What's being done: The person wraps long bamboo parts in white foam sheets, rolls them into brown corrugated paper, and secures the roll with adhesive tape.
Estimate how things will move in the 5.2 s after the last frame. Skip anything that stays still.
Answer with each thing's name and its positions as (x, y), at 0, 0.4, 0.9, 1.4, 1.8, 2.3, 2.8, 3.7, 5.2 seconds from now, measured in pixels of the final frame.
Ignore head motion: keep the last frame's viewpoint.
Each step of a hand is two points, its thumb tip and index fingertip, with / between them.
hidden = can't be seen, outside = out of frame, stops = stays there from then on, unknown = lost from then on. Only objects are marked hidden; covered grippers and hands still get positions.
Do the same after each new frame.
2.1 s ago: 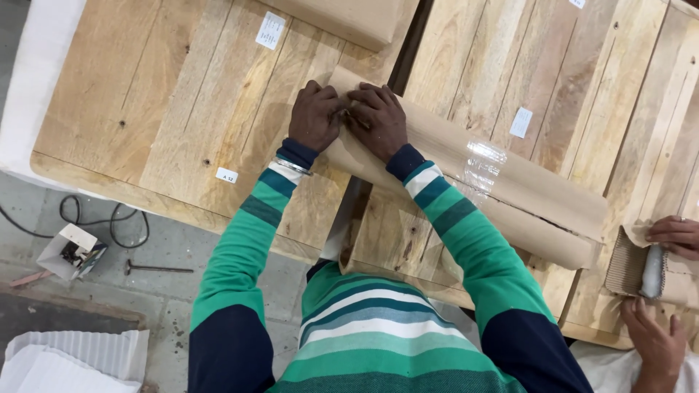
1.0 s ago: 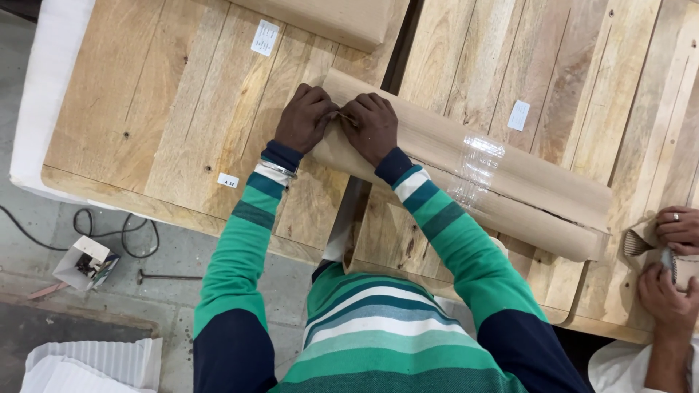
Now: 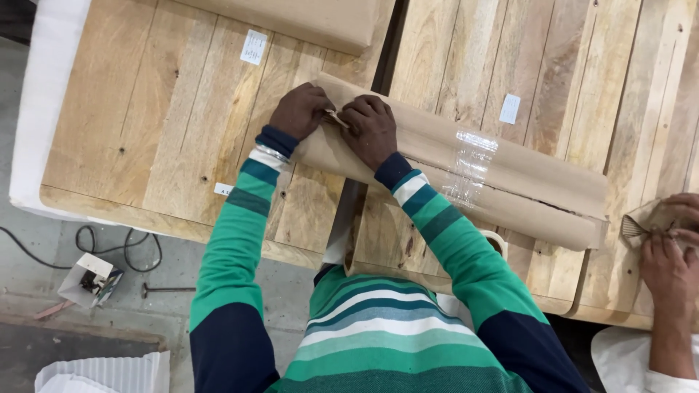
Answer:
brown corrugated paper roll: (454, 163) (458, 162) (460, 168) (459, 167) (463, 167) (462, 167) (463, 165) (467, 164) (468, 159)
left hand: (324, 112)/(330, 108) (329, 109)/(331, 96) (328, 95)/(328, 94) (263, 120)/(266, 123) (290, 188)/(291, 170) (332, 134)/(327, 126) (330, 130)/(332, 125) (333, 122)/(332, 123) (332, 146)/(332, 135)

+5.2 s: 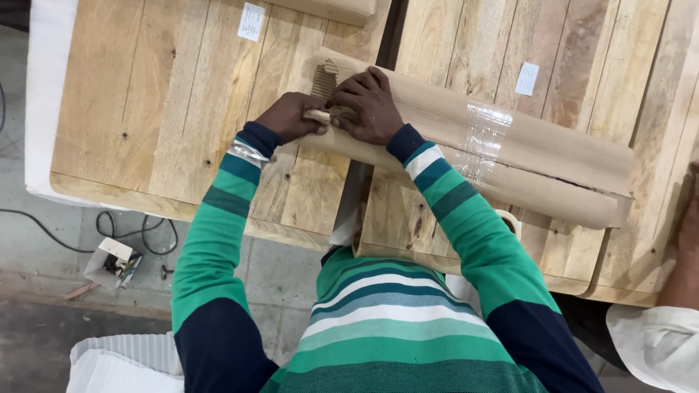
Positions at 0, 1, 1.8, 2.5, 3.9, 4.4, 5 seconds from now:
brown corrugated paper roll: (470, 140) (463, 145) (430, 181) (436, 189) (429, 183) stops
left hand: (325, 130)/(325, 118) (258, 134)/(259, 128) (357, 203)/(317, 173) (368, 154)/(319, 137) (365, 145)/(325, 134) (358, 145)/(320, 137) (356, 170)/(300, 170)
right hand: (333, 123)/(331, 106) (333, 127)/(329, 110) (334, 157)/(314, 127) (332, 141)/(327, 129) (329, 125)/(329, 119) (322, 132)/(323, 125) (333, 157)/(322, 149)

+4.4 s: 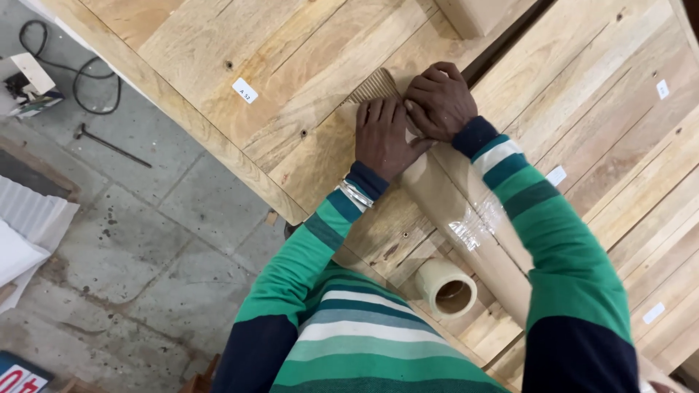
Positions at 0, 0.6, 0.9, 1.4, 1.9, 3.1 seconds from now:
brown corrugated paper roll: (467, 213) (472, 215) (478, 216) (481, 213) (493, 212) (490, 214)
left hand: (434, 141)/(404, 110) (417, 163)/(371, 129) (420, 162)/(386, 123) (418, 161)/(388, 122) (425, 160)/(401, 105) (416, 151)/(416, 129)
right hand: (407, 107)/(410, 102) (403, 137)/(396, 123) (404, 137)/(400, 122) (408, 140)/(412, 119) (414, 130)/(405, 100) (573, 293)/(581, 293)

